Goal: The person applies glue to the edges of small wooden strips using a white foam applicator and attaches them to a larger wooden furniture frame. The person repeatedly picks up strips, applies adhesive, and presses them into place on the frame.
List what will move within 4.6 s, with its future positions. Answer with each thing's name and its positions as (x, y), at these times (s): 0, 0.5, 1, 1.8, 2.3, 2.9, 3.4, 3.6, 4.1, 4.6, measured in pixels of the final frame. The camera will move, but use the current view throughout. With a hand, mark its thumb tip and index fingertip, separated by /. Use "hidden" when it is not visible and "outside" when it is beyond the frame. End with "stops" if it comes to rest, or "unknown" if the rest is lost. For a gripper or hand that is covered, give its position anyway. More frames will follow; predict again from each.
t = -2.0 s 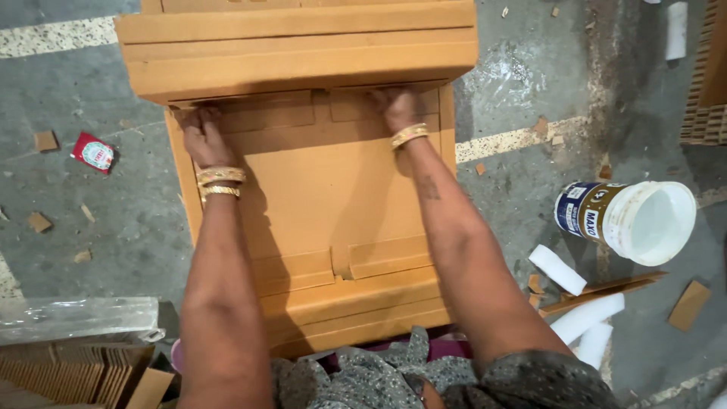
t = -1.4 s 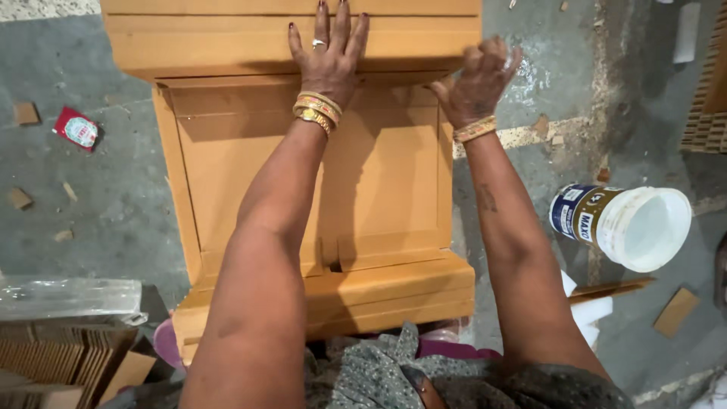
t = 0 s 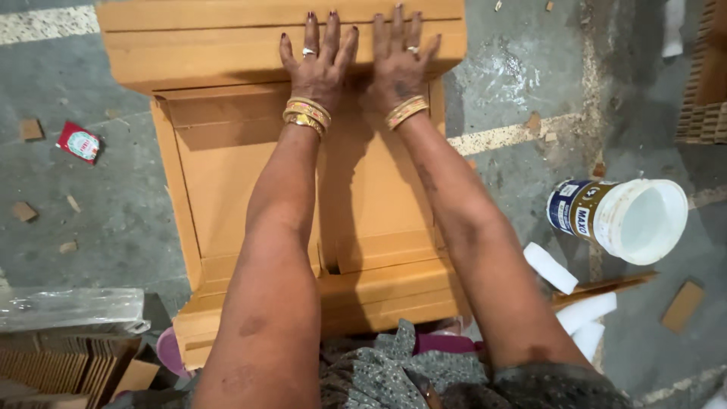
folded brown cardboard support: (332, 304) (332, 304) (332, 304) (332, 304) (332, 304) (332, 304) (332, 304) (332, 304) (332, 304) (326, 275)
left hand: (338, 56)/(352, 25) (327, 56)/(349, 23) (319, 56)/(346, 22) (319, 54)/(349, 16) (327, 53)/(355, 19) (290, 109)/(260, 64) (281, 122)/(244, 79) (282, 119)/(244, 78) (280, 119)/(246, 76) (245, 232)/(224, 199)
right hand: (383, 66)/(383, 12) (405, 74)/(413, 12) (421, 63)/(410, 17) (422, 59)/(412, 7) (383, 118)/(406, 83) (390, 103)/(413, 64) (400, 107)/(424, 69) (401, 103)/(423, 65) (406, 103)/(426, 67) (399, 203)/(403, 171)

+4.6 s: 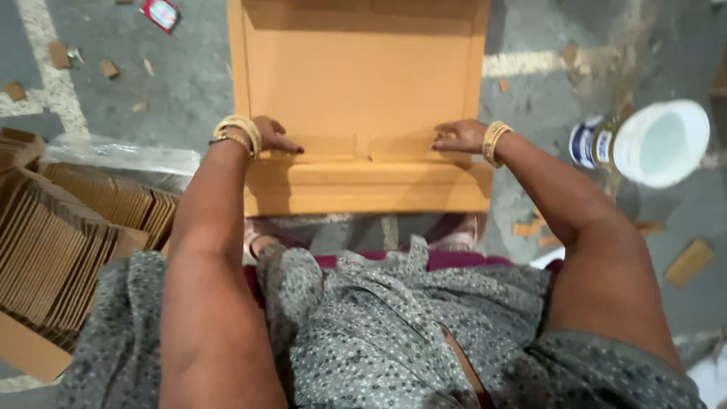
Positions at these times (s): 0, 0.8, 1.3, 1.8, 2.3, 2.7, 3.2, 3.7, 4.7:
folded brown cardboard support: (366, 184) (365, 180) (366, 184) (366, 210) (366, 211) (368, 210) (380, 218) (379, 220) (377, 224)
left hand: (297, 154)/(281, 129) (362, 185)/(350, 144) (298, 179)/(280, 140) (305, 162)/(265, 145) (331, 167)/(291, 161) (334, 164)/(298, 159) (378, 167)/(344, 166) stops
right hand: (436, 149)/(443, 126) (375, 176)/(386, 147) (444, 172)/(459, 154) (442, 162)/(457, 164) (425, 165)/(445, 172) (418, 164)/(437, 173) (392, 168)/(414, 175) stops

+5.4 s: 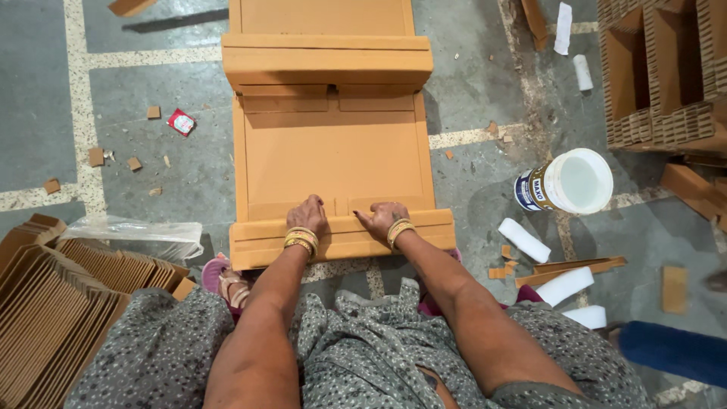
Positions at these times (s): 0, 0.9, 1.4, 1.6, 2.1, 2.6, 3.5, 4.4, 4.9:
left hand: (321, 204)/(319, 202) (322, 202)/(316, 206) (323, 202)/(317, 206) (323, 203)/(318, 206) (326, 202)/(317, 206) (318, 204)/(318, 202) (235, 189)/(240, 198) (256, 173)/(264, 182) (288, 191)/(273, 172)
right hand: (355, 211)/(375, 220) (356, 211)/(375, 217) (355, 211)/(373, 216) (354, 212)/(374, 217) (354, 212)/(374, 217) (353, 211)/(374, 218) (441, 189)/(445, 199) (410, 147)/(395, 158) (368, 205)/(383, 175)

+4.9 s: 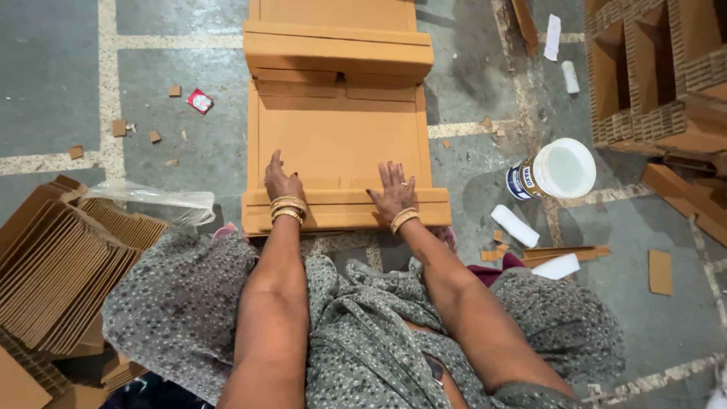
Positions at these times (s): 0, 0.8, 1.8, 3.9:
left hand: (293, 176)/(280, 157) (290, 177)/(289, 174) (261, 175)/(260, 168) unknown
right hand: (368, 192)/(383, 164) (369, 207)/(378, 184) (389, 195)/(403, 179) (314, 181)/(312, 157)

